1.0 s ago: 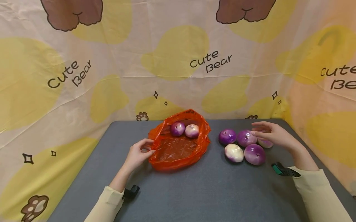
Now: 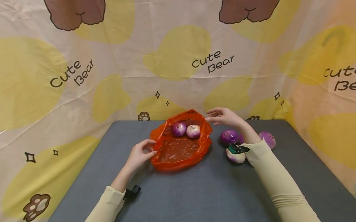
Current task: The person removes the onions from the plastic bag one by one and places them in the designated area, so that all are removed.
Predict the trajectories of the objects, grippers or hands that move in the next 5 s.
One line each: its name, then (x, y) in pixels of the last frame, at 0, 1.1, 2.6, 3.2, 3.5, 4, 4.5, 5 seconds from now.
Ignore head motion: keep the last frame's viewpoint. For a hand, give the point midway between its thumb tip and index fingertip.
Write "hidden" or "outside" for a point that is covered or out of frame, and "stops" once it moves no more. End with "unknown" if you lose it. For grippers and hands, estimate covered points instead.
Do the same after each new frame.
pale white-purple onion: (194, 131) (194, 131) (189, 135) (188, 137) (188, 137) (189, 134) (196, 131) (215, 131)
right hand: (205, 117) (189, 121) (188, 132) (185, 136) (185, 137) (185, 133) (193, 130) (210, 129)

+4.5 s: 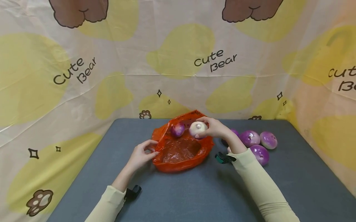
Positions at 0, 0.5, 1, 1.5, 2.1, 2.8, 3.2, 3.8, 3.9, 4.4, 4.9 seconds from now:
pale white-purple onion: (198, 129) (216, 130) (240, 131) (261, 136) (278, 145) (283, 154) (281, 157) stops
right hand: (194, 129) (212, 128) (235, 129) (256, 134) (275, 142) (280, 152) (278, 155) (280, 155) (280, 155) (278, 139) (247, 125)

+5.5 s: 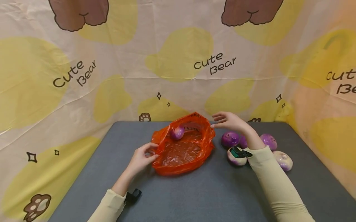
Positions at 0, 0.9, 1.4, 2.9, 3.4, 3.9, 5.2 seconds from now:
purple onion: (177, 133) (177, 133) (177, 131) (177, 137) (182, 134) (191, 132) (237, 137)
right hand: (210, 122) (180, 129) (176, 130) (176, 134) (181, 132) (190, 131) (239, 136)

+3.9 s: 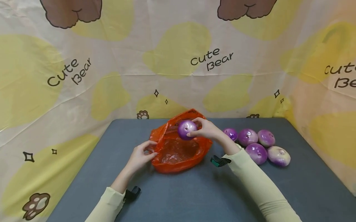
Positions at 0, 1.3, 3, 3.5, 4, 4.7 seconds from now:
purple onion: (187, 129) (234, 134) (303, 145) hidden hidden hidden
right hand: (187, 129) (236, 132) (309, 146) unknown

